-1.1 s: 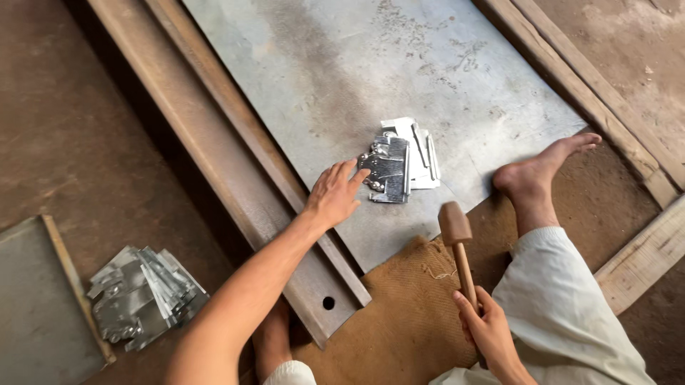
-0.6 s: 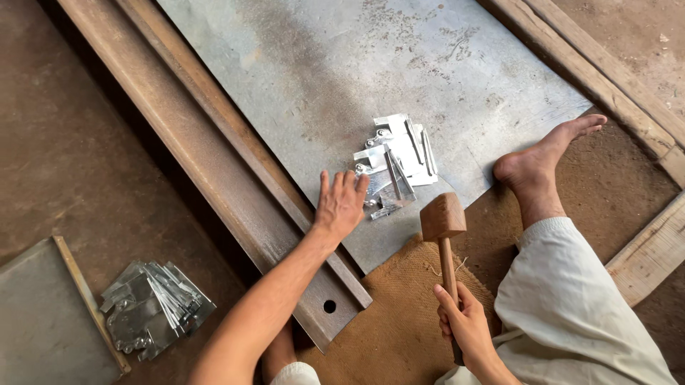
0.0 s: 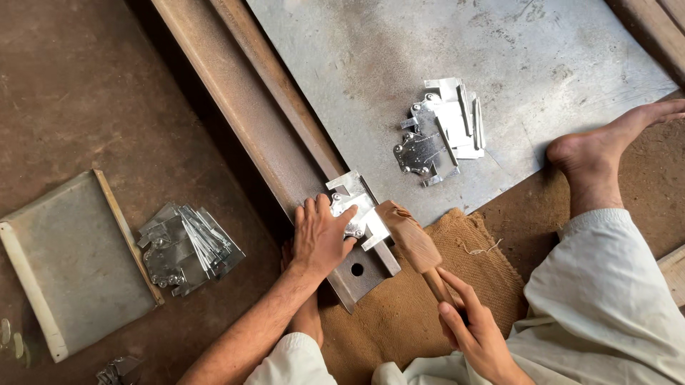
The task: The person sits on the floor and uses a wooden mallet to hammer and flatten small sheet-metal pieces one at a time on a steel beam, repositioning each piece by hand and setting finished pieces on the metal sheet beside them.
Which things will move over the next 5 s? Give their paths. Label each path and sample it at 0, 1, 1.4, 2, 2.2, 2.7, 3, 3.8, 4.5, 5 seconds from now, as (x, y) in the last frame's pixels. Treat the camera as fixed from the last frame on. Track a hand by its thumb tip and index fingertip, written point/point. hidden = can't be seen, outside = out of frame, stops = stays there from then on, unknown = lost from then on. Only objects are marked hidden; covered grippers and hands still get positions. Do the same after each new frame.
wooden mallet: (424, 262) (381, 197) (380, 196) (377, 188) (380, 202) (398, 226) (385, 204) (381, 209) (406, 207) (393, 184)
notched shiny sheet-metal piece: (359, 211) (358, 219) (353, 216) (334, 208) stops
left hand: (349, 239)/(351, 206) (342, 242)/(348, 214) (342, 244)/(345, 213) (322, 238)/(332, 206) (324, 228)/(332, 202) (327, 242)/(333, 205) (327, 241)/(336, 208) (322, 228)/(335, 203) (319, 238)/(333, 209) (318, 231)/(334, 207)
right hand: (441, 306)/(437, 275) (394, 236)/(391, 208) (403, 247)/(400, 215) (404, 239)/(401, 210) (408, 247)/(404, 221) (419, 270)/(416, 240) (409, 257)/(407, 228) (411, 256)/(406, 227) (417, 256)/(413, 226) (403, 236)/(398, 207)

